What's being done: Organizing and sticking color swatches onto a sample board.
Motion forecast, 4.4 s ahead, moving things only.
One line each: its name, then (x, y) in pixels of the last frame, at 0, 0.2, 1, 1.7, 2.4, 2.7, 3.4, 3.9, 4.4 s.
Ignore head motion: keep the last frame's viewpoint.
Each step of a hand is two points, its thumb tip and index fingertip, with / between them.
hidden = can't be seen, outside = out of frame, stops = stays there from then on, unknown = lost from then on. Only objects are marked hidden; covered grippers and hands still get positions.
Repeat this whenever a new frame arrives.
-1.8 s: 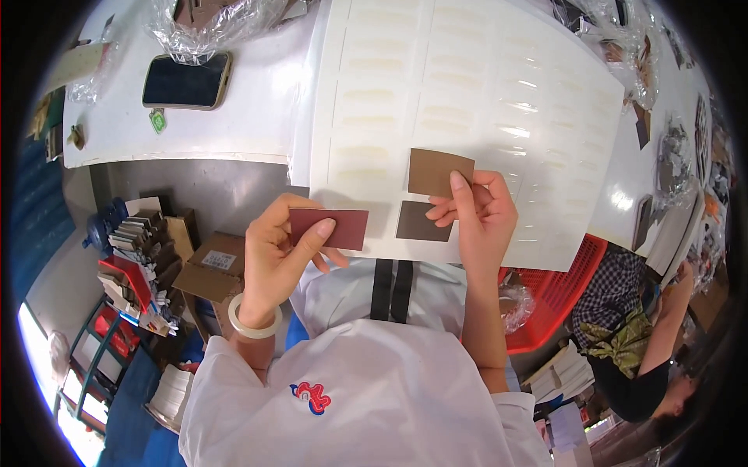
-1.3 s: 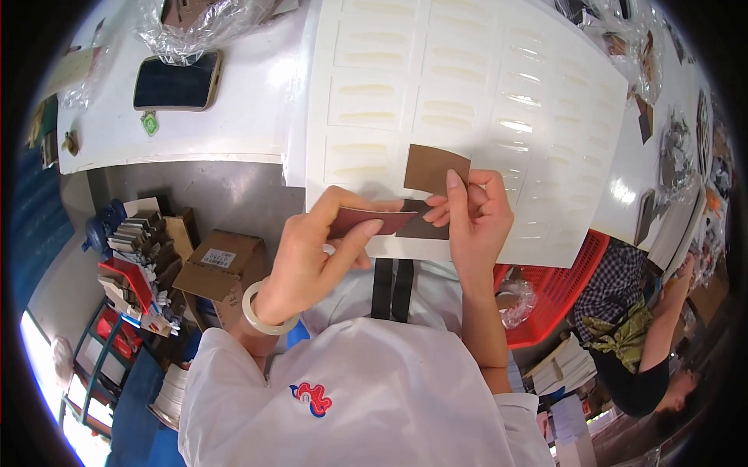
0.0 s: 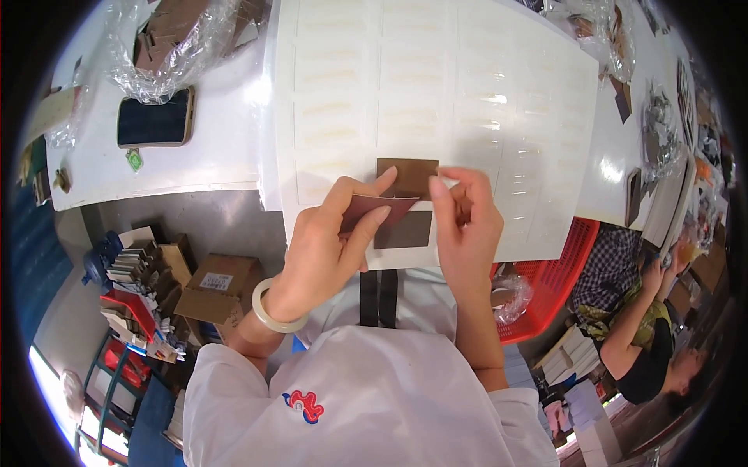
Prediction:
maroon swatch: (380, 211) (391, 201) (413, 125) (410, 125) stops
mustard tan swatch: hidden hidden hidden hidden (603, 39) (598, 26) (643, 71) (438, 107) (421, 90)
black swatch: hidden hidden hidden hidden hidden hidden hidden (247, 50) (296, 125)
left hand: (379, 217)/(379, 198) (386, 203)/(384, 187) (377, 176)/(381, 146) (390, 177)/(387, 150) outside outside unknown
right hand: (438, 187)/(452, 176) (406, 206)/(408, 201) (429, 134)/(431, 137) (431, 139)/(452, 117) (614, 38)/(618, 37) (605, 31)/(608, 29) (648, 68)/(652, 76) (461, 93)/(464, 91) (441, 79)/(441, 79)

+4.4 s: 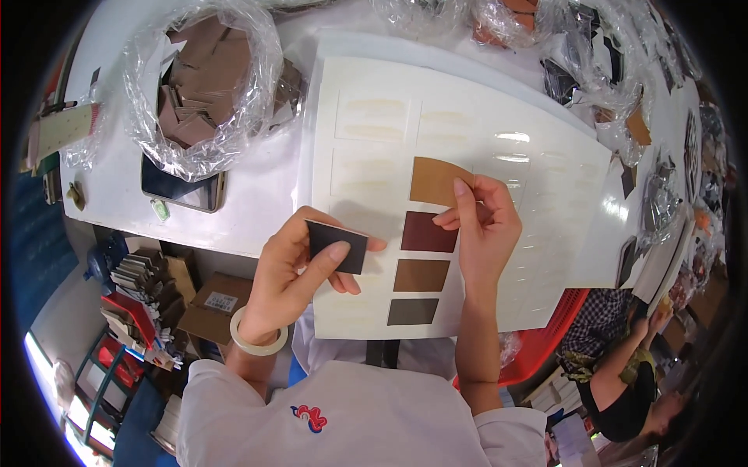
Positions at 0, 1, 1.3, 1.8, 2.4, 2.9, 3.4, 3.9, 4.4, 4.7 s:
black swatch: (337, 246) (417, 213) (416, 210) (393, 137) (370, 113) stops
orange swatch: hidden hidden hidden hidden hidden hidden hidden outside (539, 1) (550, 49)
left hand: (336, 240)/(340, 238) (402, 225)/(411, 190) (405, 223)/(409, 196) (344, 166)/(329, 127) (346, 175)/(333, 142) (364, 181)/(349, 144) (366, 177)/(352, 130) outside outside outside
right hand: (462, 184)/(462, 181) (459, 188)/(483, 167) (468, 190)/(483, 175) (415, 143)/(419, 150) (397, 123)/(402, 126) (401, 128)/(426, 100) (440, 103)/(453, 92) (507, 3)/outside outside/(555, 6) (571, 61)/(569, 58)

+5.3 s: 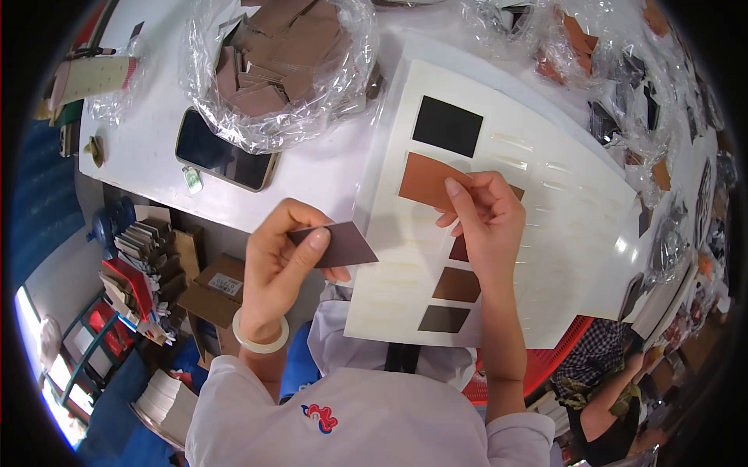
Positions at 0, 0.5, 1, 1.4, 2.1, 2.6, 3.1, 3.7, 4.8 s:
dark purple-brown swatch: (334, 245) (400, 220) (401, 218) (405, 219) (417, 234) stops
left hand: (319, 233)/(326, 226) (390, 217)/(390, 212) (391, 215)/(385, 211) (396, 219)/(395, 208) (368, 248)/(361, 225) (376, 266)/(376, 239) (392, 279)/(397, 247) (299, 49)/(286, 27) (217, 202)/(221, 191)
right hand: (451, 183)/(456, 190) (450, 181)/(454, 186) (452, 187)/(478, 164) (454, 187)/(478, 164) (440, 234)/(444, 233) (440, 227)/(444, 225) (442, 236)/(465, 215) outside (493, 202)/(493, 178)

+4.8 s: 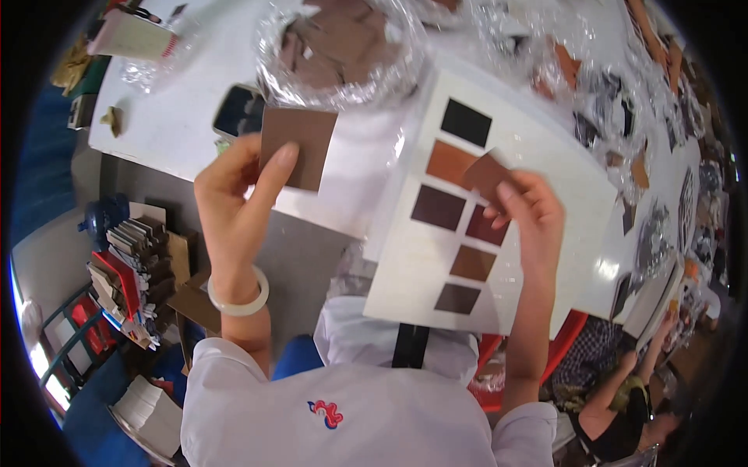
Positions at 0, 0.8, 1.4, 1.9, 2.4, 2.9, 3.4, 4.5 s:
reddish-brown swatch: (491, 179) (424, 249) (421, 248) (410, 245) hidden hidden hidden hidden
taupe swatch: (296, 147) (353, 284) (397, 284) (386, 282) (409, 292) (405, 280) (404, 278) hidden
left hand: (288, 151)/(287, 147) (352, 287)/(354, 284) (396, 284)/(397, 276) (392, 282)/(397, 272) (399, 307)/(396, 276) (363, 306)/(358, 286) (389, 320)/(394, 298) (418, 308)/(427, 284)
right hand: (502, 188)/(501, 170) (434, 252)/(439, 251) (432, 254)/(444, 248) (438, 257)/(456, 242) (431, 299)/(434, 297) (425, 285)/(428, 285) (424, 285)/(429, 284) (470, 341)/(460, 340)

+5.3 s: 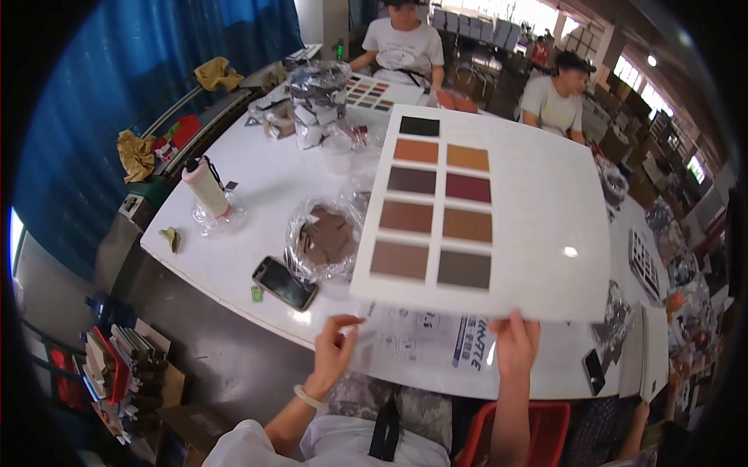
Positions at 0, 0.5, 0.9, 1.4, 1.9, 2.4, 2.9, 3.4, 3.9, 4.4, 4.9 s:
white sample board: (485, 210) (400, 95) (400, 96) (400, 96) (400, 96) (400, 96) (400, 96) (400, 96) (400, 96) hidden hidden
white sample board: hidden hidden hidden hidden hidden hidden (669, 351) (669, 351) (669, 351) (590, 328) (586, 310)
left hand: (353, 329)/(354, 322) (403, 351)/(399, 343) (400, 351)/(397, 347) (390, 339)/(390, 336) (385, 333)/(386, 329) (384, 332)/(385, 328) (380, 333)/(382, 325) (380, 334)/(382, 327) (475, 352)/(478, 351) (564, 333)/(561, 335) (573, 326)/(572, 325)
right hand: (512, 311)/(513, 290) (400, 111)/(395, 110) (400, 253)/(397, 242) (451, 372)/(454, 366) (447, 369)/(450, 366) (446, 368)/(449, 365) (444, 369)/(447, 365) (442, 369)/(445, 366) (470, 386)/(473, 379) outside outside

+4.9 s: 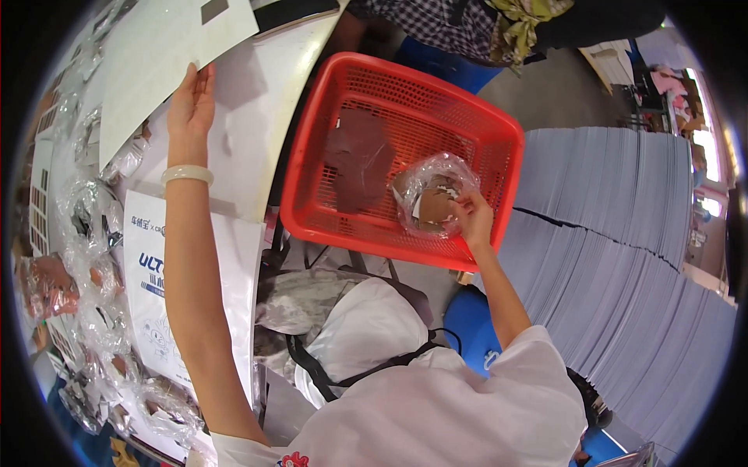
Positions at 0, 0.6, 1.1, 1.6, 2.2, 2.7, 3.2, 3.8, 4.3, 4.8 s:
white sample board: (164, 53) (195, 215) (226, 274) (217, 305) stops
brown swatch: (437, 207) (386, 167) (409, 155) (272, 317) (253, 345) (245, 339) (244, 336) (240, 345) (240, 344) (232, 359)
maroon swatch: hidden hidden hidden (254, 323) (268, 427) (293, 420) (265, 407) (257, 373) (253, 373) (214, 339)
left hand: (191, 66)/(195, 63) (196, 381)/(175, 355) (243, 400)/(242, 406) (247, 402)/(230, 391) (264, 426)/(256, 419) (291, 419)/(288, 411) (265, 408)/(259, 398) (262, 375)/(240, 362) (260, 376)/(237, 361) (241, 384)/(228, 379)
right hand: (452, 204)/(459, 201) (386, 165)/(386, 149) (399, 152)/(401, 143) (266, 320)/(259, 306) (251, 346)/(251, 340) (238, 338)/(240, 332) (236, 334)/(238, 328) (240, 336)/(225, 319) (247, 329)/(232, 317) (211, 333)/(212, 327)

